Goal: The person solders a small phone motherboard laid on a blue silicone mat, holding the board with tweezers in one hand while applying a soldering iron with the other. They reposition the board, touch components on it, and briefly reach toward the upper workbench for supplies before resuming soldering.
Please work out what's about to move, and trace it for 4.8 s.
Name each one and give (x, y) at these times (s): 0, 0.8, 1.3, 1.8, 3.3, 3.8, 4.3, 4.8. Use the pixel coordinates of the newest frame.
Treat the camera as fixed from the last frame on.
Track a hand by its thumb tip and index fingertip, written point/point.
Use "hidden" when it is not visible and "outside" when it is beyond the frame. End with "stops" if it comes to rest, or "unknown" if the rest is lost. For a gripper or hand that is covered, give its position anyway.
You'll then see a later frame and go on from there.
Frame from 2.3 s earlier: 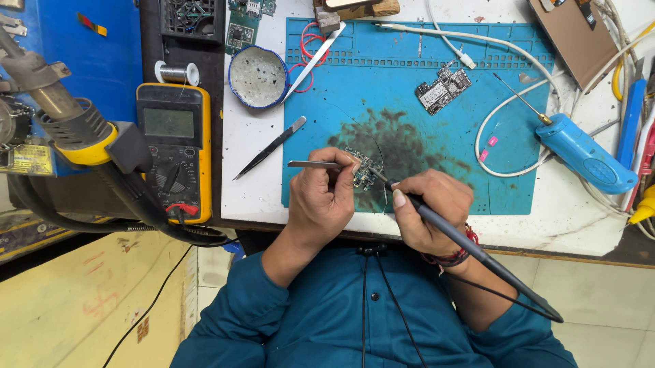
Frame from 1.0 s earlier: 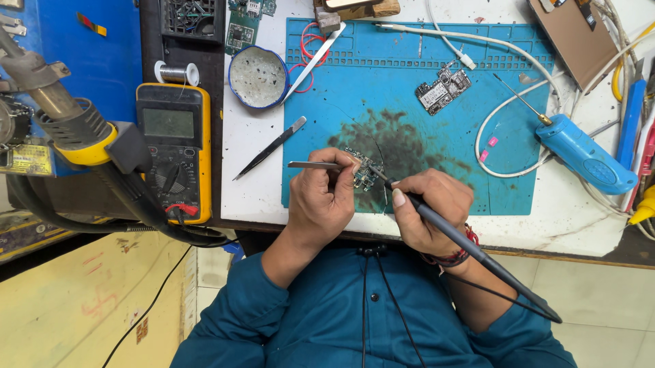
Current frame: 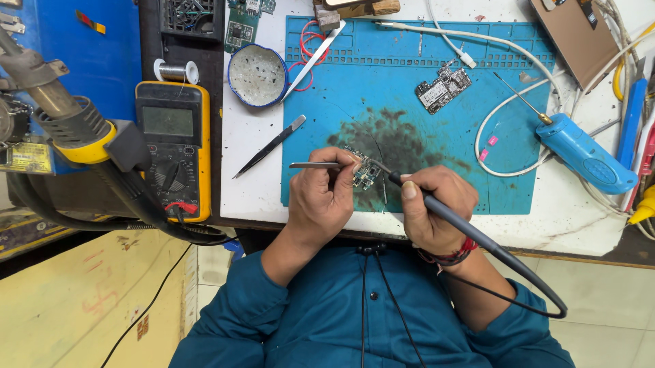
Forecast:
soldering iron with gray handle: (452, 218) (449, 221) (449, 222) (450, 222) (450, 223) (449, 224) (453, 222) (389, 194)
silver metal tweezers: (322, 166) (322, 164) (322, 165) (322, 165) (322, 165) (322, 165) (316, 166) (299, 189)
left hand: (354, 162)/(346, 157) (354, 161)/(345, 155) (354, 162)/(345, 156) (354, 162)/(345, 156) (354, 162)/(345, 156) (354, 163)/(346, 157) (352, 163)/(340, 156) (329, 183)/(321, 169)
right hand: (407, 180)/(412, 184) (402, 180)/(407, 187) (402, 180)/(409, 187) (402, 181)/(408, 188) (401, 182)/(407, 188) (402, 183)/(408, 189) (405, 182)/(409, 178) (364, 188)/(371, 150)

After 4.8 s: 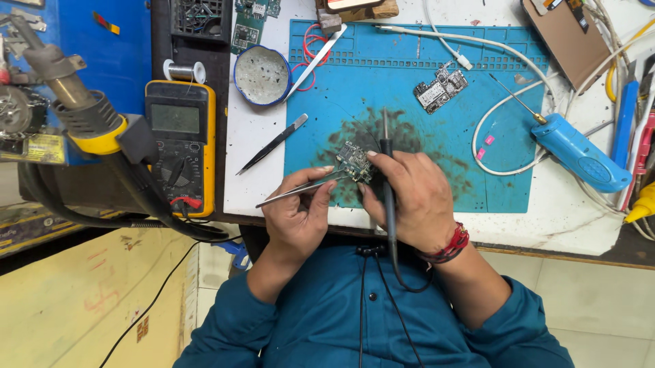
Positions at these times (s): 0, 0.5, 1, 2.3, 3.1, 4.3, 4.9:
soldering iron with gray handle: (389, 194) (424, 202) (444, 229) (442, 231) (442, 227) (386, 184) (436, 193)
silver metal tweezers: (301, 189) (317, 177) (326, 187) (323, 188) (323, 185) (282, 174) (309, 155)
small green phone motherboard: (353, 163) (362, 159) (360, 162) (359, 163) (359, 161) (361, 160) (369, 158)
left hand: (330, 183)/(323, 169) (350, 173)/(345, 164) (355, 177)/(350, 171) (352, 178)/(347, 172) (353, 176)/(349, 168) (307, 168)/(297, 158) (343, 154)/(337, 147)
right hand: (364, 188)/(372, 150) (398, 175)/(417, 156) (402, 194)/(410, 194) (398, 194)/(405, 195) (400, 190)/(405, 190) (353, 179)/(373, 137) (408, 163)/(424, 148)

